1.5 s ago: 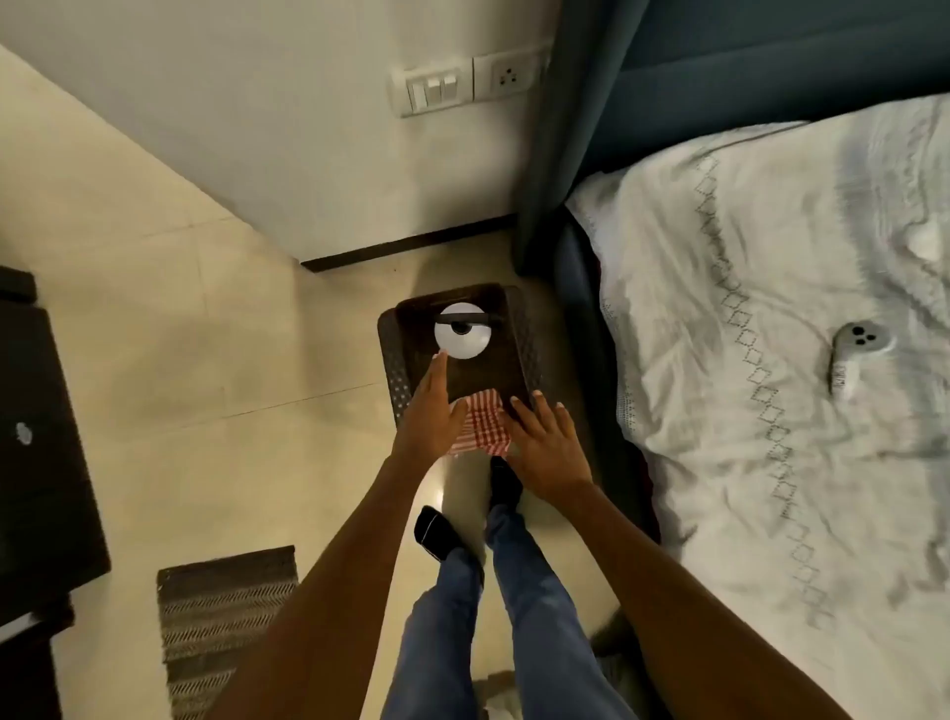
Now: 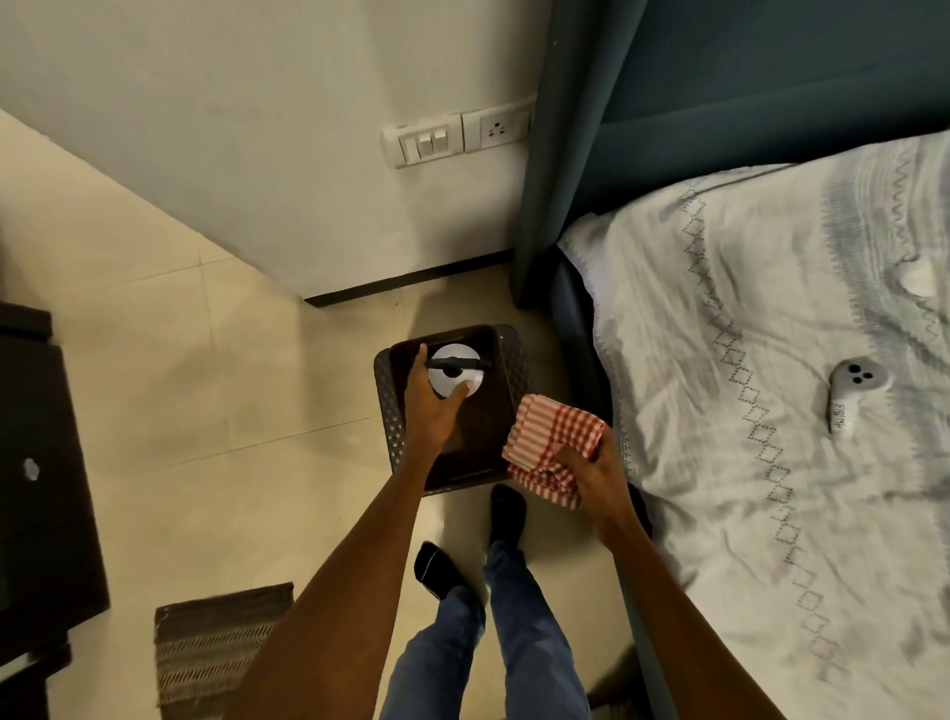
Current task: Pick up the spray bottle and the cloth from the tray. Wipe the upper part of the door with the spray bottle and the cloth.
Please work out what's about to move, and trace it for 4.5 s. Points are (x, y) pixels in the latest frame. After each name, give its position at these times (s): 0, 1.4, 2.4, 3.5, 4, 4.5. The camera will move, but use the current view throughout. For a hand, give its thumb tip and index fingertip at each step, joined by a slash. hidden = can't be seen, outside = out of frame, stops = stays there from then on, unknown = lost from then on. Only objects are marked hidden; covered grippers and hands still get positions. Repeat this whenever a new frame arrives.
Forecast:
white spray bottle with black trigger: (456, 370) outside hidden hidden hidden hidden
red and white checkered cloth: (551, 448) outside hidden hidden hidden hidden
left hand: (472, 382)/(426, 351) outside unknown
right hand: (557, 447)/(579, 417) outside unknown

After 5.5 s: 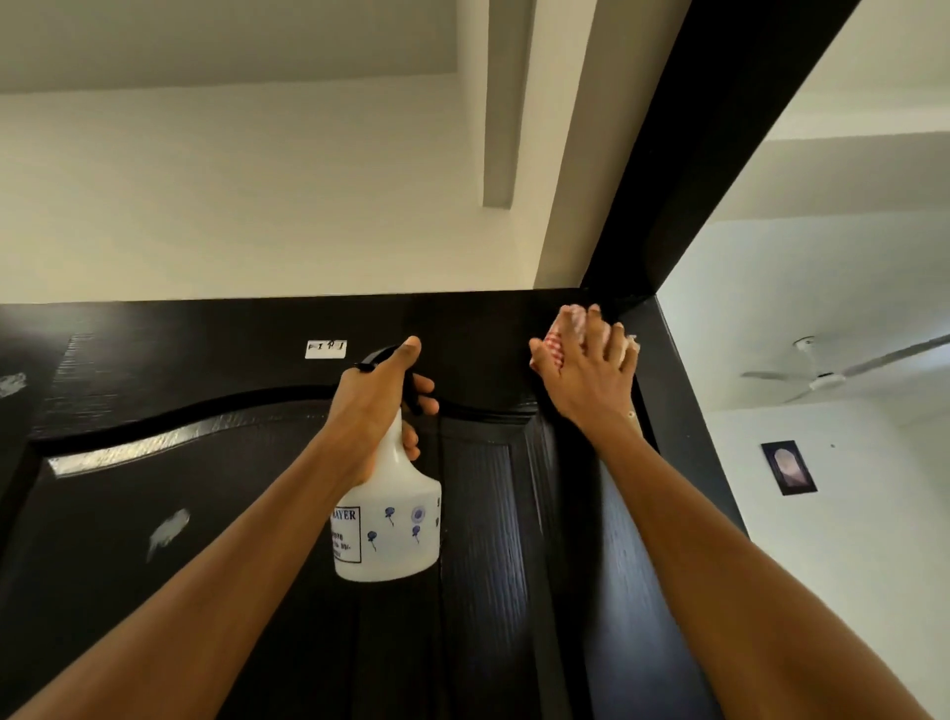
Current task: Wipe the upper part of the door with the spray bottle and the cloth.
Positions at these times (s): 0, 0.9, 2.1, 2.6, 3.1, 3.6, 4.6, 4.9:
white spray bottle with black trigger: (387, 493) (331, 507) (135, 481) (46, 492) (22, 499) outside outside outside
red and white checkered cloth: (583, 340) (490, 373) (360, 366) (229, 340) (307, 310) (301, 356) (188, 310) outside
left hand: (417, 339)/(430, 385) (350, 352)/(365, 402) (146, 327)/(191, 372) (67, 325)/(120, 369) (52, 329)/(103, 378) outside/(7, 414) outside outside
right hand: (537, 347)/(574, 310) (433, 413)/(448, 349) (296, 376)/(355, 327) (185, 367)/(200, 314) (239, 312)/(293, 276) (230, 364)/(291, 318) (108, 307)/(181, 273) outside

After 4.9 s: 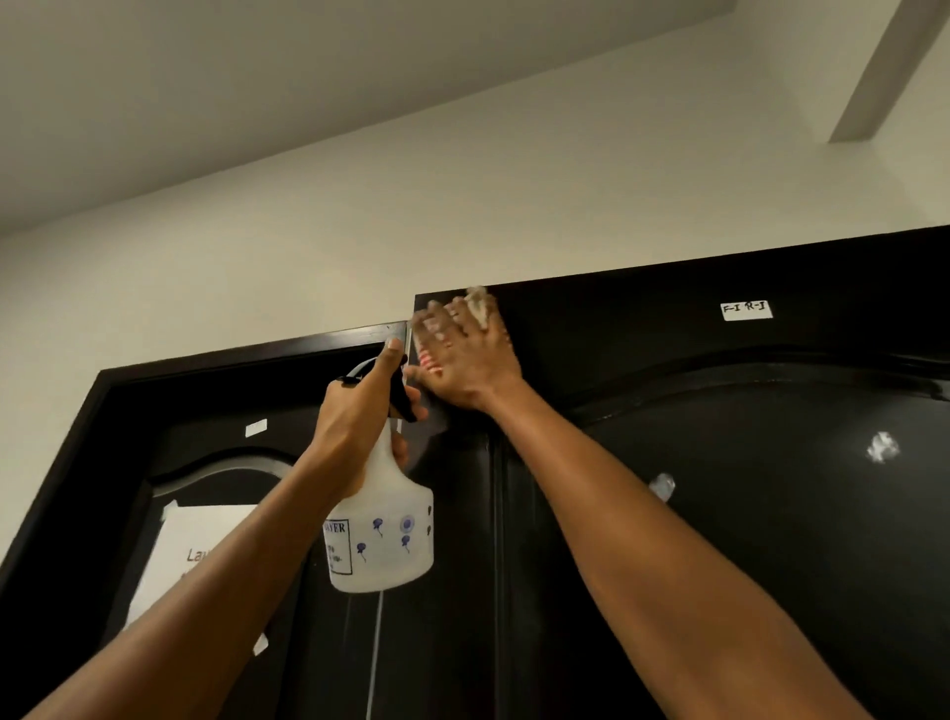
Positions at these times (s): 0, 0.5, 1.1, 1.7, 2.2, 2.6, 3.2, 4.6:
white spray bottle with black trigger: (380, 508) (364, 518) (373, 591) (387, 708) outside outside outside outside
red and white checkered cloth: (456, 330) (503, 301) (439, 445) (534, 409) (453, 624) (477, 406) (473, 630) (809, 413)
left hand: (395, 338)/(414, 390) (385, 343)/(403, 403) (382, 409)/(399, 446) (392, 502)/(416, 563) (362, 565)/(392, 619) (351, 553)/(379, 618) (375, 693)/outside (583, 483)/(598, 552)
right hand: (408, 367)/(419, 313) (443, 315)/(480, 271) (424, 504)/(403, 443) (507, 459)/(500, 400) outside/(399, 645) (418, 446)/(441, 379) outside/(427, 638) (766, 446)/(771, 382)

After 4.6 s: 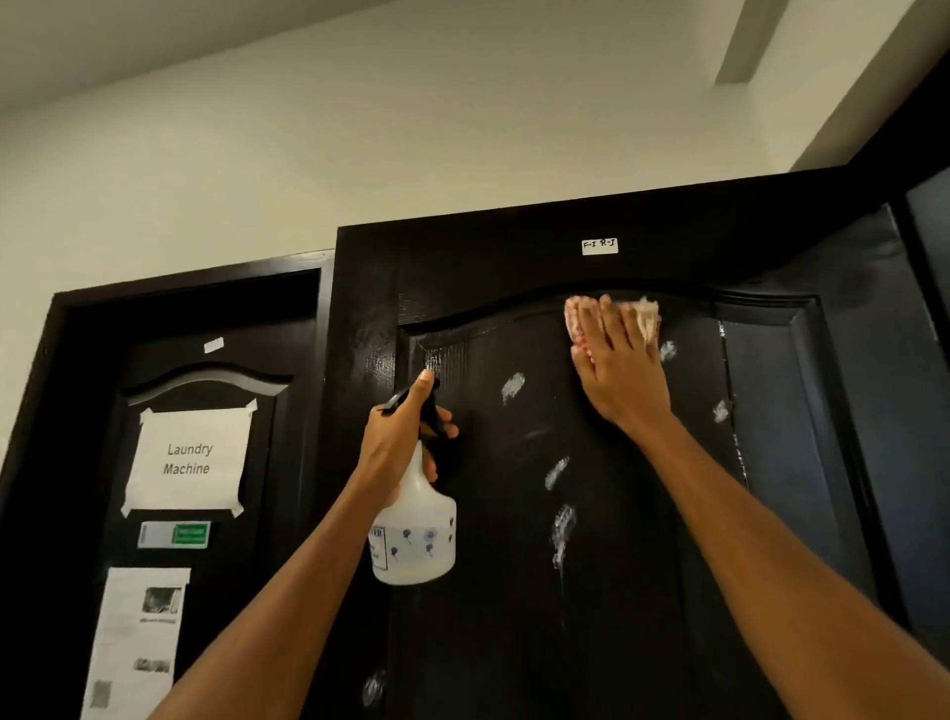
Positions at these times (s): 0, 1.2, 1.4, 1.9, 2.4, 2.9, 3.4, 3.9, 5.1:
white spray bottle with black trigger: (413, 509) (399, 531) (392, 519) (364, 492) (373, 456) (331, 493) (337, 500) (328, 517) (346, 514)
red and white checkered cloth: (612, 327) (584, 334) (527, 331) (571, 316) (498, 375) (436, 349) (471, 346) (442, 378) (440, 384)
left hand: (429, 374)/(446, 419) (414, 392)/(434, 441) (398, 383)/(421, 431) (376, 358)/(399, 404) (371, 325)/(399, 380) (336, 354)/(364, 405) (353, 360)/(375, 412) (345, 374)/(370, 425) (354, 363)/(382, 421)
right hand: (580, 350)/(592, 304) (544, 368)/(558, 320) (475, 355)/(497, 311) (531, 328)/(551, 302) (456, 398)/(471, 349) (391, 371)/(399, 331) (437, 348)/(443, 326) (405, 411)/(406, 383) (417, 424)/(415, 406)

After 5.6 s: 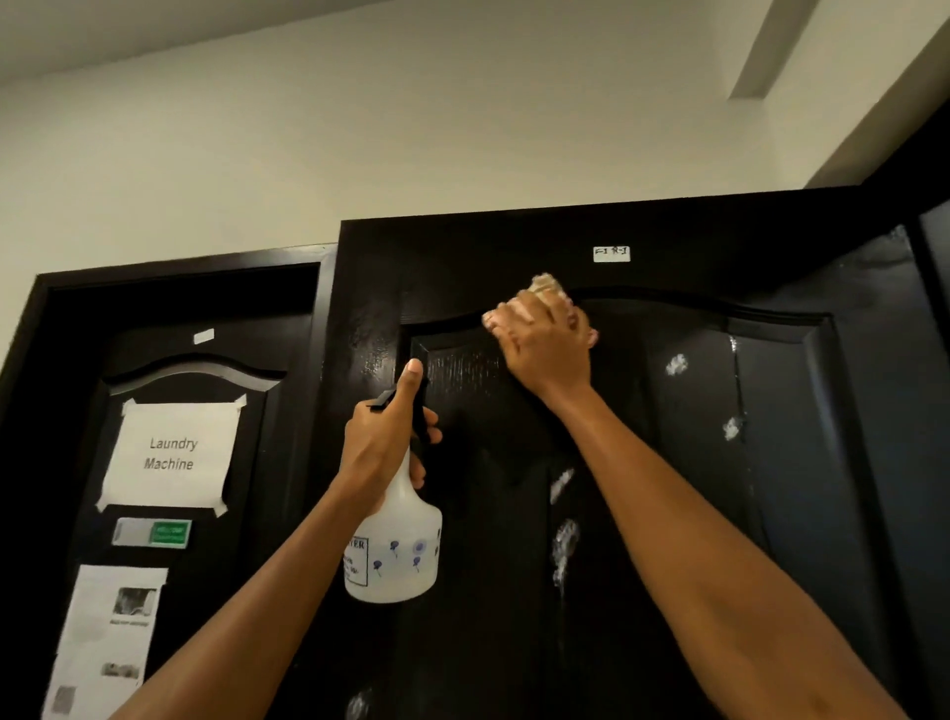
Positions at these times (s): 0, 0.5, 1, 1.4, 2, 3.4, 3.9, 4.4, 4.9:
white spray bottle with black trigger: (393, 518) (485, 477) (579, 477) (695, 512) (788, 473) (804, 471) (791, 542) (704, 527) (687, 555)
red and white checkered cloth: (540, 316) (631, 318) (764, 330) (904, 368) (942, 403) (896, 256) outside (791, 337) (847, 390)
left hand: (414, 363)/(433, 421) (510, 327)/(522, 391) (601, 325)/(610, 389) (704, 355)/(715, 418) (794, 321)/(809, 387) (823, 309)/(828, 378) (802, 372)/(808, 441) (714, 357)/(719, 422) (699, 385)/(704, 457)
right hand: (504, 334)/(504, 316) (594, 320)/(601, 296) (733, 338)/(735, 316) (862, 380)/(887, 350) (880, 417)/(924, 381) (846, 262)/(877, 224) (888, 507)/(935, 460) (748, 353)/(755, 313) (803, 415)/(823, 364)

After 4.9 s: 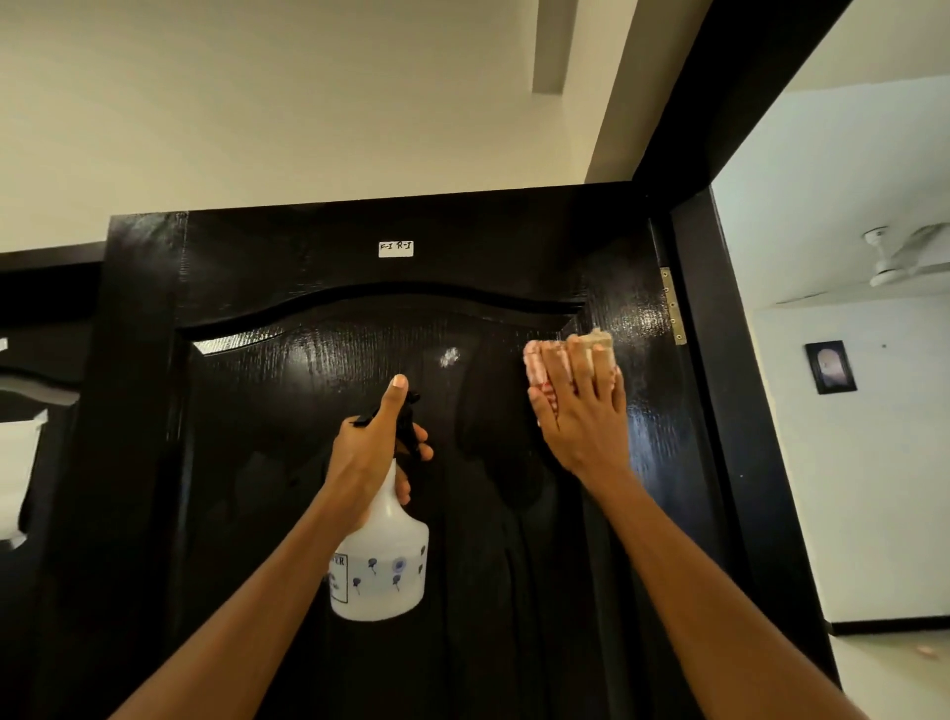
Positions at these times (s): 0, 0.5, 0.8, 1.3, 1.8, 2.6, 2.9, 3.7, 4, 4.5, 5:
white spray bottle with black trigger: (380, 540) (326, 528) (273, 538) (262, 571) (336, 600) (488, 598) (535, 609) (531, 550) (537, 599) (479, 692) outside
red and white checkered cloth: (572, 371) (439, 408) (454, 338) (505, 407) (500, 544) (625, 533) (690, 476) (648, 339) (695, 540) (626, 506) (611, 638)
left hand: (398, 379)/(422, 444) (336, 369)/(369, 431) (286, 376)/(323, 429) (279, 413)/(315, 469) (362, 435)/(396, 497) (504, 442)/(529, 503) (545, 445)/(565, 515) (540, 402)/(561, 460) (541, 448)/(564, 502) (485, 524)/(512, 574) (466, 575)/(494, 643)
right hand: (537, 396)/(556, 349) (421, 446)/(415, 403) (410, 353)/(428, 313) (476, 441)/(488, 392) (496, 598)/(477, 544) (601, 580)/(608, 524) (655, 496)/(690, 452) (610, 357)/(639, 320) (649, 556)/(694, 517) (586, 526)/(608, 481) (577, 669)/(581, 613)

